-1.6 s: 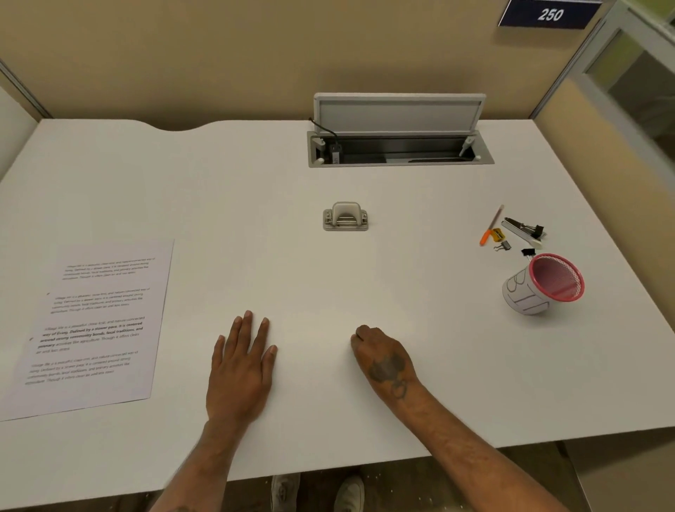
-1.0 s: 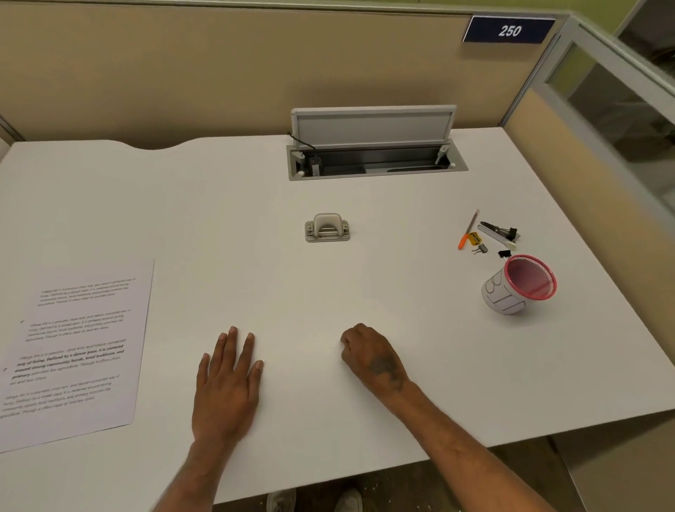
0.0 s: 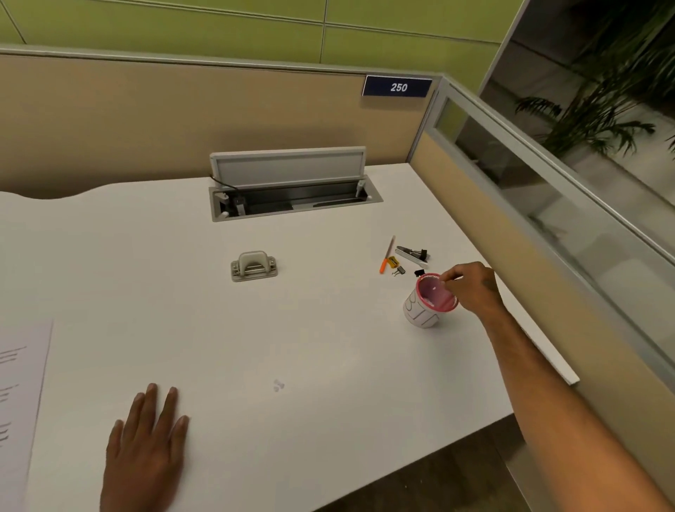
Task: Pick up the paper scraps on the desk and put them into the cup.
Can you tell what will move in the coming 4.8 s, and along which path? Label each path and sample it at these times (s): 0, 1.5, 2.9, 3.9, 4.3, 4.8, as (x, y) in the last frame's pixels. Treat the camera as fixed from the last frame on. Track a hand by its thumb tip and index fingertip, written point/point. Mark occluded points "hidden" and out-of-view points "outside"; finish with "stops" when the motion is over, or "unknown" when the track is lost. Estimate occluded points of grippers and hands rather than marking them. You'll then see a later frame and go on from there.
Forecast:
small white paper scraps: (278, 385) (278, 385) (278, 385) (277, 384) (328, 354) (390, 319)
right hand: (449, 284)/(441, 282) (299, 383)/(298, 375) (273, 491)/(324, 439) (281, 389)/(279, 386) (290, 385)/(280, 389) (317, 367)/(310, 372)

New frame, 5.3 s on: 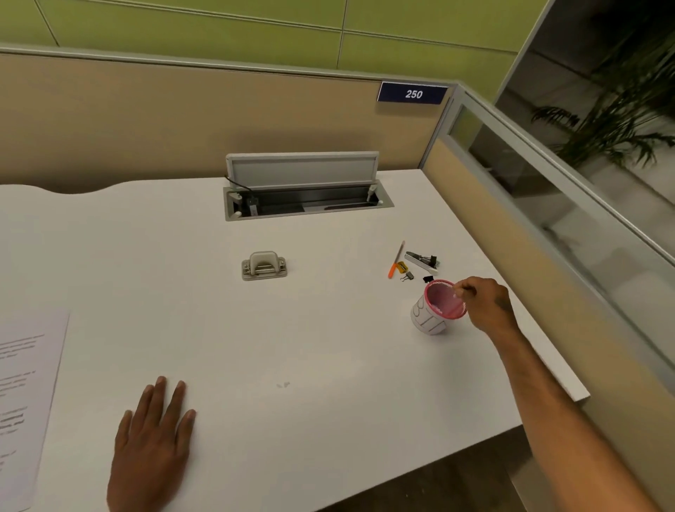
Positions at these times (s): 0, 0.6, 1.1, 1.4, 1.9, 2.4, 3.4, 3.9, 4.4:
right hand: (462, 291)/(456, 294) (462, 287)/(453, 287) (453, 288)/(454, 285) (349, 356)/(349, 347) (254, 414)/(287, 369) (272, 392)/(279, 387) (331, 352)/(325, 361) (460, 291)/(452, 290) (445, 282)/(442, 283)

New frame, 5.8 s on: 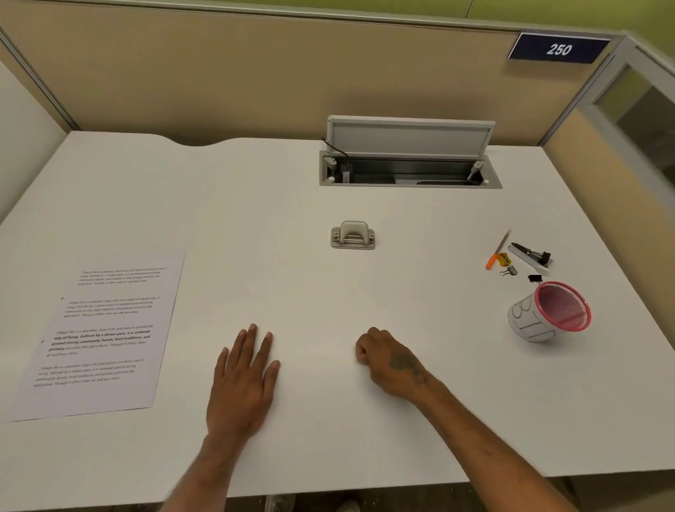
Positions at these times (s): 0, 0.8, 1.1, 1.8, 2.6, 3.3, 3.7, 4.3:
right hand: (378, 358)/(366, 361) (589, 307)/(574, 303) (582, 299)/(573, 298) (357, 362)/(361, 365) (367, 359)/(371, 370) (570, 294)/(560, 289) (593, 298)/(574, 295) (592, 299)/(578, 296)

